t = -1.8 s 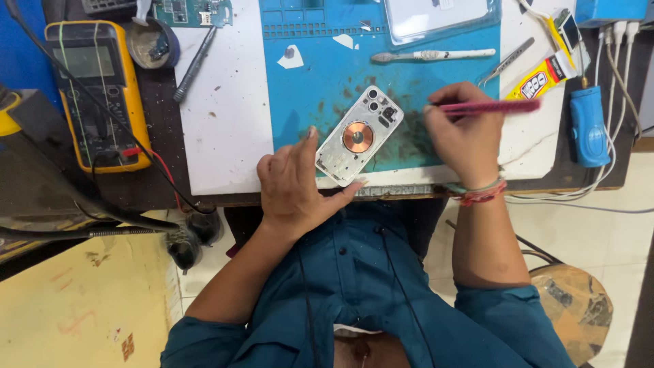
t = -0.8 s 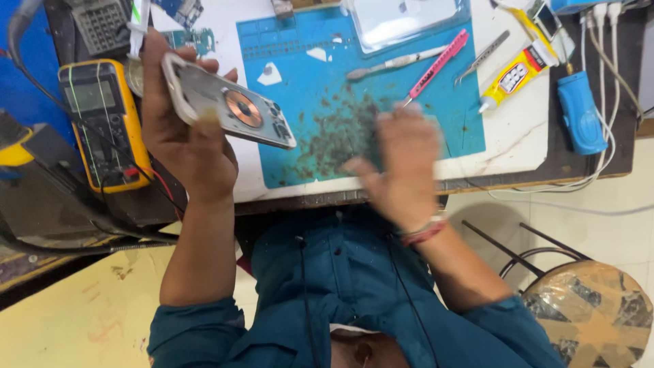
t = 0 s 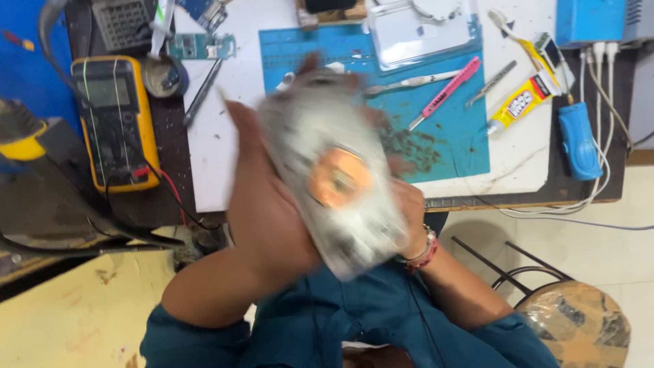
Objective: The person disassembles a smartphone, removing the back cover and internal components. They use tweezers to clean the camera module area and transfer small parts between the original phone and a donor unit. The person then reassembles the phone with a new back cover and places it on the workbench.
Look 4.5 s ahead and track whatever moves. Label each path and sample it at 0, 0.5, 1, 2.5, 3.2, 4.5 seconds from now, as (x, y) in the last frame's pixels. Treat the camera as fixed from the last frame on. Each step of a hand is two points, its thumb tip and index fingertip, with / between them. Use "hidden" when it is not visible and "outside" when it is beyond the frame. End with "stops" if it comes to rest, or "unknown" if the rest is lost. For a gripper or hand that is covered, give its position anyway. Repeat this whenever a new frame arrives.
phone body with exposed copper coil: (332, 174) (365, 195) (394, 132) (368, 150) stops
white back cover with Apple logo: (423, 34) (423, 34) (423, 34) (555, 4) (391, 107) (372, 231)
broken back glass piece with camera holes: (437, 8) (437, 8) (437, 8) (496, 6) (452, 57) (452, 57)
clear plastic packaging tray: (424, 36) (424, 36) (424, 36) (556, 10) (392, 108) (376, 230)
left hand: (230, 114)/(309, 77) (403, 146)/(407, 166) (414, 150)/(403, 113) (426, 212)/(427, 153) (438, 159)/(368, 59) (370, 237)/(382, 232)
right hand: (353, 204)/(357, 191) (387, 183)/(388, 178) (460, 98)/(475, 83) outside (417, 170)/(456, 135) (384, 208)/(383, 175)

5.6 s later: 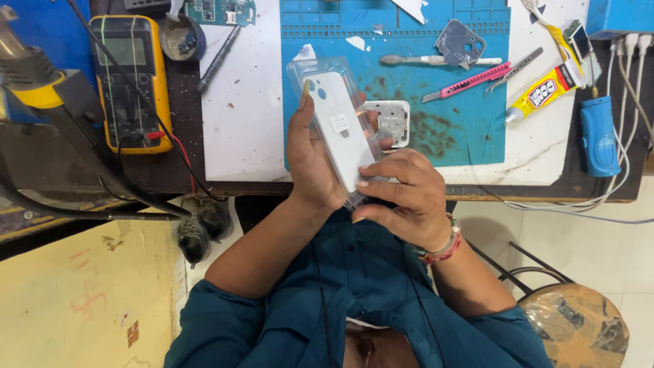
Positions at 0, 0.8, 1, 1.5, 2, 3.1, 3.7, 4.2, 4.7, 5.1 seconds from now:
white back cover with Apple logo: (340, 130) (351, 112) (383, 81) (385, 74) (367, 73) (453, 121) (355, 126) (353, 121) stops
clear plastic packaging tray: (336, 130) (348, 109) (383, 79) (389, 67) (370, 68) (471, 39) stops
clear plastic packaging lid: hidden hidden hidden hidden hidden (443, 79) (265, 40) stops
left hand: (301, 102)/(350, 87) (310, 105)/(369, 98) (368, 126)/(401, 126) (357, 121)/(363, 121) (354, 129)/(352, 125) (409, 136)/(413, 121) (229, 111)/(216, 84) (301, 150)/(299, 134) (307, 159)/(311, 143) (307, 159)/(310, 141)
right hand: (355, 223)/(363, 185) (362, 181)/(366, 168) (371, 144)/(380, 133) (370, 126)/(372, 123) (368, 128)/(370, 125) (493, 100)/(452, 75) (346, 156)/(339, 112) (333, 151)/(320, 114) stops

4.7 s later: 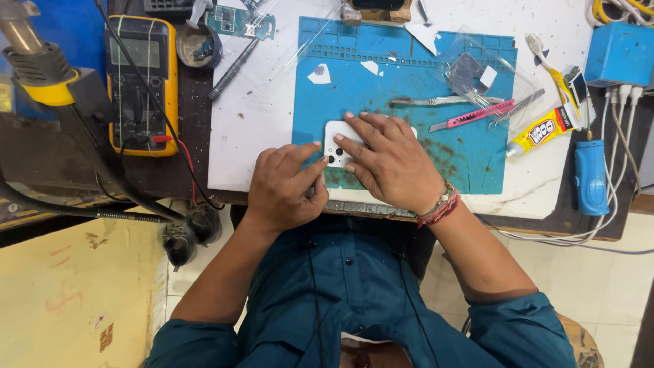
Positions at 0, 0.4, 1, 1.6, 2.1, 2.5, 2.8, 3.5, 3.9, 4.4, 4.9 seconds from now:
phone body with exposed copper coil: hidden hidden hidden hidden hidden hidden hidden hidden (372, 183) (382, 196) (382, 175)
white back cover with Apple logo: (366, 145) (366, 143) (364, 145) (359, 147) (361, 145) (362, 145) (360, 146) (365, 148) (367, 164) (370, 178) (362, 166)
left hand: (318, 176)/(325, 161) (318, 176)/(323, 159) (317, 179)/(322, 161) (311, 174)/(315, 145) (306, 177)/(318, 159) (310, 178)/(320, 160) (321, 175)/(323, 142) (337, 184)/(338, 141) (339, 176)/(354, 163) (315, 151)/(326, 137) (328, 171)/(338, 164)
right hand: (347, 166)/(337, 134) (346, 166)/(336, 135) (346, 172)/(336, 137) (346, 174)/(339, 141) (344, 174)/(339, 143) (346, 169)/(340, 143) (347, 169)/(340, 144) (366, 180)/(366, 143) (383, 188)/(378, 164) (389, 197)/(377, 188) (418, 165)/(407, 153)

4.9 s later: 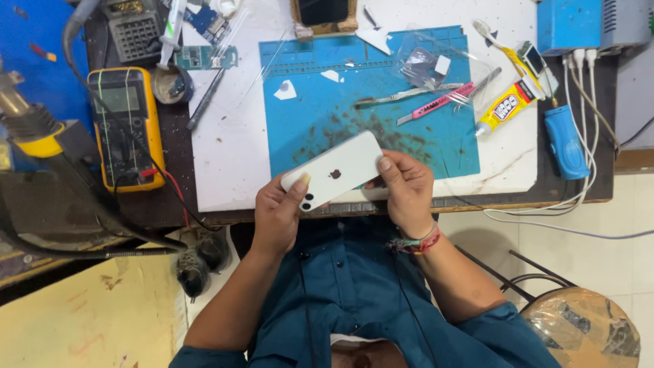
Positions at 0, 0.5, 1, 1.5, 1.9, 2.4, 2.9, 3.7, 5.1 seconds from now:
phone body with exposed copper coil: (334, 172) (340, 183) (322, 182) (339, 176) (348, 178) (305, 206) (336, 170) hidden (353, 160)
white back cover with Apple logo: (333, 172) (340, 188) (326, 180) (341, 174) (350, 175) (305, 204) (338, 168) (352, 171) (354, 167)
left hand: (301, 181)/(311, 174) (316, 198)/(321, 187) (318, 157)/(328, 140) (351, 177)/(349, 153) (357, 184)/(349, 152) (290, 178)/(300, 164) (329, 177)/(346, 167) (342, 199)/(322, 138) (341, 194)/(330, 144)
right hand: (384, 162)/(373, 153) (384, 167)/(378, 157) (359, 199)/(346, 193) (346, 211)/(335, 210) (348, 213)/(332, 207) (342, 225)/(327, 219) (360, 203)/(365, 152) (384, 191)/(390, 146) (394, 162)/(391, 149)

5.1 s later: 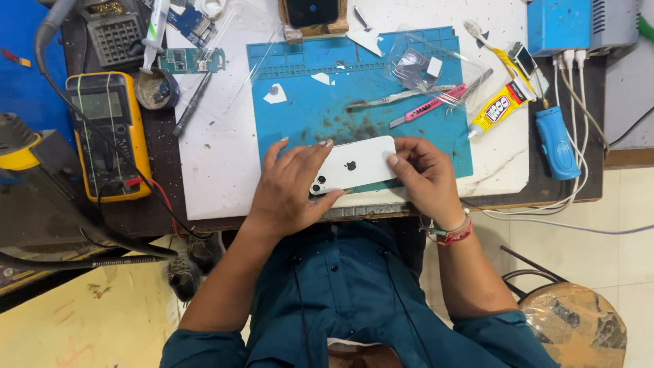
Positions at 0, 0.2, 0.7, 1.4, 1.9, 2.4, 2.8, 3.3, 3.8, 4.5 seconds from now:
white back cover with Apple logo: (352, 165) (353, 163) (355, 162) (319, 113) (317, 118) stops
broken back glass piece with camera holes: (413, 68) (413, 68) (413, 68) (413, 68) (413, 68) (409, 69) (415, 78) (343, 171) (347, 172) (359, 170)
clear plastic packaging tray: (431, 68) (431, 68) (431, 68) (431, 68) (436, 49) hidden hidden hidden hidden hidden
left hand: (340, 193)/(326, 143) (342, 189)/(331, 141) (345, 192)/(331, 134) (313, 144)/(295, 96) (316, 170)/(299, 140) (315, 174)/(304, 147) (311, 173)/(303, 151) (332, 172)/(348, 160) (347, 183)/(353, 166) (350, 177)/(356, 159)
right hand: (393, 158)/(390, 144) (393, 154)/(390, 145) (395, 150)/(389, 143) (406, 130)/(410, 118) (438, 90)/(440, 75) (416, 85)/(439, 56) (442, 78)/(459, 65) (379, 167)/(385, 152) (365, 173)/(374, 166) (386, 175)/(399, 174)

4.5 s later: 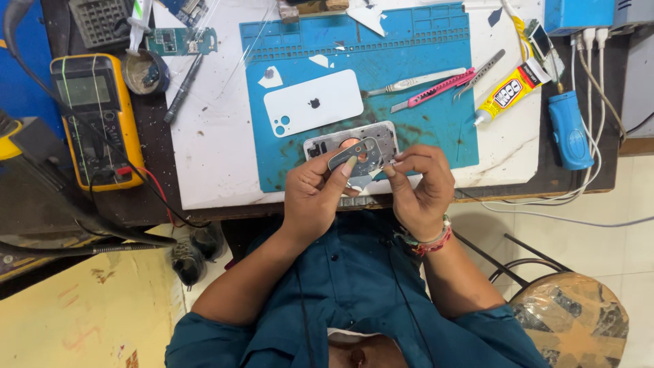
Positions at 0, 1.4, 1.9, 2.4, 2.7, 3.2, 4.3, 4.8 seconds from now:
broken back glass piece with camera holes: (358, 160) (343, 166) (312, 181) (281, 191) (281, 191) (280, 190) (281, 189) (264, 178)
metal tweezers: (480, 74) (475, 59) (399, 162) (319, 190) (313, 191) (308, 193) (308, 195) (324, 186)
left hand: (348, 167)/(356, 147) (347, 175)/(348, 159) (305, 192)/(316, 182) (279, 200)/(284, 191) (281, 201)/(284, 192) (282, 201)/(284, 192) (281, 200)/(284, 190) (261, 183)/(263, 170)
right hand: (386, 165)/(400, 164) (479, 74)/(497, 57) (387, 163)/(392, 155) (314, 189)/(313, 177) (308, 188)/(306, 179) (303, 188)/(302, 179) (304, 189)/(305, 180) (322, 183)/(321, 169)

